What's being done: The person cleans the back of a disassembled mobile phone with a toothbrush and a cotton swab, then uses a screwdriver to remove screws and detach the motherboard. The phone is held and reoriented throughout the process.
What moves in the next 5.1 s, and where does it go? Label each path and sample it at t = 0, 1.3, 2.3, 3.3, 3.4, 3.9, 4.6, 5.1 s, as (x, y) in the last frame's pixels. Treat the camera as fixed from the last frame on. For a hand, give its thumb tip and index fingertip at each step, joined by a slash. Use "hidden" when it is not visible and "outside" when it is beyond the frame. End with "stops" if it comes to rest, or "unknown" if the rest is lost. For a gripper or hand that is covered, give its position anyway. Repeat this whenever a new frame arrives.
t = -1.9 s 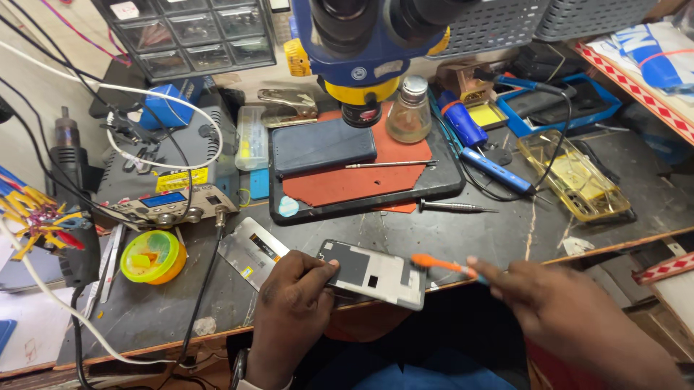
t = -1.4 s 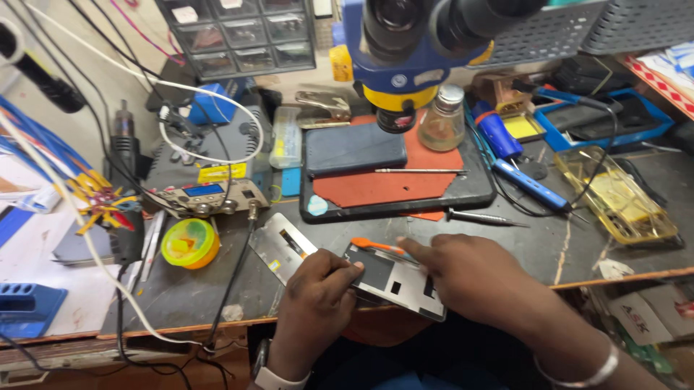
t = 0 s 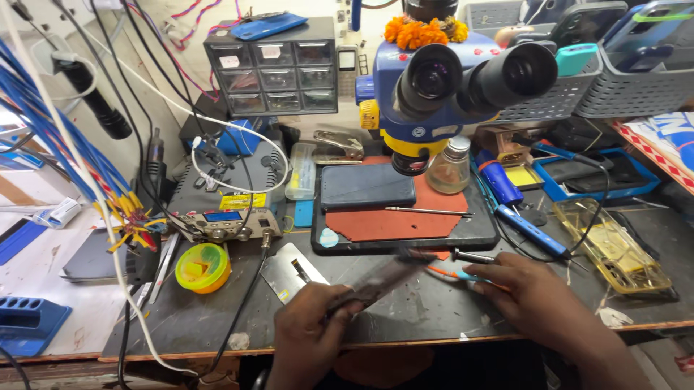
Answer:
disassembled phone frame: (382, 282) (389, 273) (386, 290) (415, 283) (419, 284) (423, 304) (418, 307) (419, 309)
orange toothbrush: (461, 276) (487, 279) (509, 205) (511, 214) stops
silver precision screwdriver: (477, 259) (477, 259) (543, 237) (450, 284) (454, 284) (433, 273) stops
phone motherboard with copper patch: hidden (358, 288) (352, 285) (402, 248) (403, 248) (401, 260) stops
black and orange flex cable: hidden (402, 280) (395, 306) (405, 301) (412, 300) (409, 310) (405, 314) (406, 318)
left hand: (353, 305)/(347, 291) (352, 288)/(350, 258) (342, 278)/(339, 253) (394, 269)/(391, 230) (392, 267)/(392, 229) (398, 279)/(399, 221) (394, 283)/(399, 228) (390, 285)/(396, 237)
right hand: (476, 290)/(465, 266) (520, 259)/(510, 245) (528, 222)/(534, 219) (431, 272)/(439, 268) (440, 265)/(448, 261) (422, 278)/(417, 258) (431, 280)/(413, 265) (426, 285)/(425, 269)

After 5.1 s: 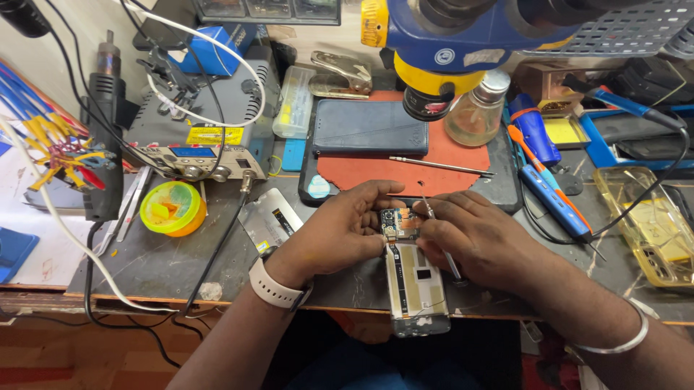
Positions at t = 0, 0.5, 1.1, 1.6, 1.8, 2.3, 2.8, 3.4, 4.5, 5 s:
disassembled phone frame: (415, 274) (419, 275) (420, 277) (419, 281) (420, 270) (421, 267) (416, 260) (418, 249) (394, 221) (395, 221)
silver precision screwdriver: (442, 244) (454, 227) (407, 260) (399, 249) (427, 248) (494, 228) (537, 244) (484, 239) (436, 295) (426, 294)
phone motherboard with copper patch: (402, 222) (419, 222) (416, 217) (406, 222) (402, 225) (436, 216) (485, 238) hidden (488, 247) (488, 247)
black and orange flex cable: (399, 282) (403, 282) (405, 280) (406, 278) (406, 278) (403, 271) (399, 270) (402, 260) (381, 233) (381, 232)
left hand: (386, 245)/(401, 190) (392, 227)/(399, 216) (393, 215)/(403, 211) (393, 219)/(403, 218) (394, 214)/(405, 210) (395, 219)/(404, 208) (386, 217)/(401, 196) (395, 230)/(404, 193) (377, 192)/(378, 162) (378, 191)/(379, 160)
right hand: (427, 248)/(429, 231) (423, 242)/(439, 217) (402, 255)/(405, 246) (402, 249)/(389, 231) (413, 246)/(416, 225) (458, 224)/(475, 211) (510, 240)/(527, 231) (451, 225)/(465, 216) (410, 289)/(425, 275) (410, 286)/(415, 270)

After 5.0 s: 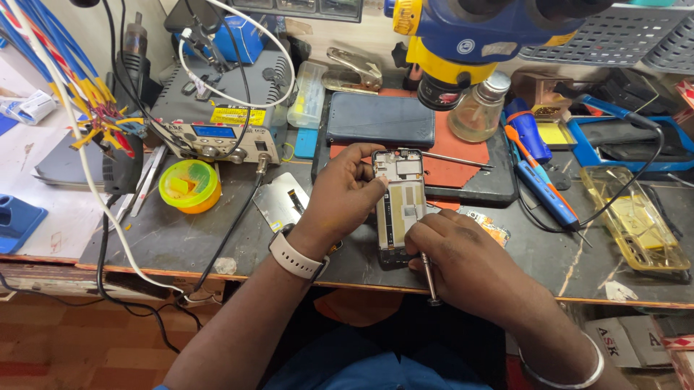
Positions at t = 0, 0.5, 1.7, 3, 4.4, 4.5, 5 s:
disassembled phone frame: (401, 208) (400, 207) (398, 197) (391, 196) (395, 193) (396, 195) (398, 201)
silver precision screwdriver: (428, 275) (430, 275) (404, 273) (423, 274) (426, 240) (419, 247) (431, 232)
black and orange flex cable: (387, 218) (387, 216) (385, 203) (380, 206) (385, 205) (386, 206) (391, 216)
left hand: (386, 180)/(386, 152) (384, 179)/(383, 152) (379, 175)/(376, 150) (372, 170)/(368, 143) (377, 167)/(373, 143) (377, 169)/(372, 144) (381, 172)/(378, 146)
right hand: (414, 267)/(419, 252) (415, 262)/(422, 251) (398, 257)/(391, 248) (405, 260)/(416, 252) (408, 238)/(415, 223) (401, 248)/(410, 232) (407, 233)/(416, 223)

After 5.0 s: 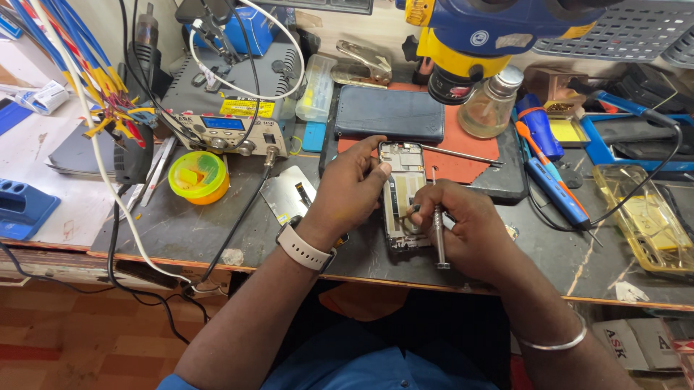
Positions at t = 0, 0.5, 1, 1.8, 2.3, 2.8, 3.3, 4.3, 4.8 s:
disassembled phone frame: (406, 196) (410, 195) (431, 212) (392, 170) (380, 151) (391, 176) (411, 228) (405, 237) (389, 213)
silver precision screwdriver: (439, 227) (464, 211) (487, 193) (471, 212) (459, 215) (501, 240) (470, 265) (461, 268) (533, 234)
black and orange flex cable: (399, 211) (413, 198) (436, 187) (448, 172) (435, 185) hidden hidden (435, 196) (435, 196)
left hand: (389, 167)/(387, 141) (394, 167)/(392, 136) (412, 200)/(404, 144) (386, 178)/(363, 106) (377, 161)/(336, 87) (380, 192)/(329, 113) (395, 233)/(392, 196) (388, 258)/(377, 198) (367, 227)/(347, 179)
right hand: (414, 228)/(424, 218) (436, 198)/(447, 192) (460, 178)/(471, 168) (451, 191)/(462, 187) (432, 196)/(458, 189) (449, 211)/(480, 200) (431, 244)/(447, 241) (425, 242)/(439, 236) (535, 224)/(541, 203)

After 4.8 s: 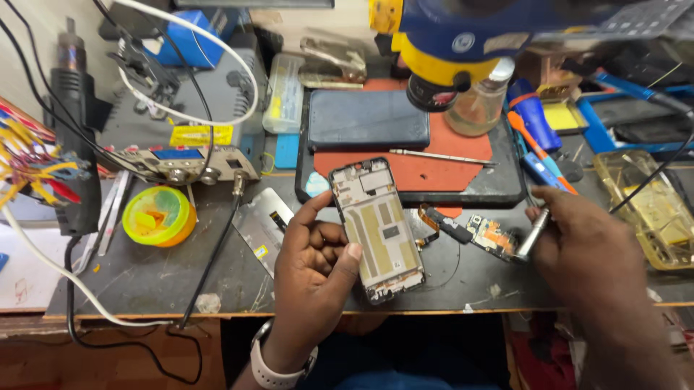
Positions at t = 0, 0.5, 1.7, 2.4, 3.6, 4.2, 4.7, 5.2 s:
disassembled phone frame: (377, 230) (381, 231) (381, 230) (388, 245) (390, 243) (376, 245) (382, 255) (382, 258)
silver precision screwdriver: (534, 233) (538, 218) hidden (521, 250) stops
long thin metal scraper tool: (441, 157) (441, 157) (531, 194) (453, 271) (504, 257) (489, 272) (504, 274) (511, 265)
left hand: (354, 249)/(328, 196) (360, 247)/(335, 191) (361, 257)/(315, 180) (372, 268)/(341, 187) (388, 330)/(340, 193) (384, 285)/(336, 212) (383, 298)/(346, 226) (383, 301)/(346, 230)
right hand: (535, 221)/(539, 196) (553, 225)/(578, 207) (505, 204)/(516, 201) (411, 232)/(412, 221) (448, 213)/(459, 204) (457, 216)/(451, 204) (456, 243)/(462, 226) (453, 239)/(459, 229)

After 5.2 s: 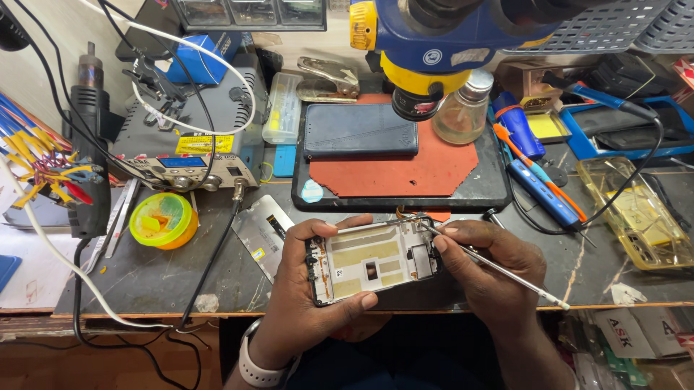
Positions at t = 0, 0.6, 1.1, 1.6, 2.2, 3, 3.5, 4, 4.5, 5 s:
disassembled phone frame: (373, 261) (369, 263) (372, 245) (375, 271) (370, 286) (368, 286) (367, 285) (358, 234) (361, 237) (356, 245)
long thin metal scraper tool: (498, 268) (484, 283) (423, 293) (463, 288) (487, 259) (499, 266) (476, 237) (466, 307) (473, 282) (444, 305)
left hand: (372, 300)/(337, 233) (368, 300)/(334, 233) (369, 281)/(327, 190) (347, 252)/(361, 229) (347, 253)/(362, 228) (345, 248)/(362, 225) (340, 243)/(359, 220) (330, 234)/(325, 214) (333, 239)/(313, 204) (346, 242)/(309, 190)
right hand: (442, 244)/(447, 233) (433, 247)/(444, 238) (381, 267)/(382, 250) (420, 260)/(425, 242) (441, 253)/(440, 238) (452, 260)/(450, 245) (440, 236)/(437, 220) (412, 278)/(415, 262) (419, 261)/(422, 240) (414, 272)/(418, 259)

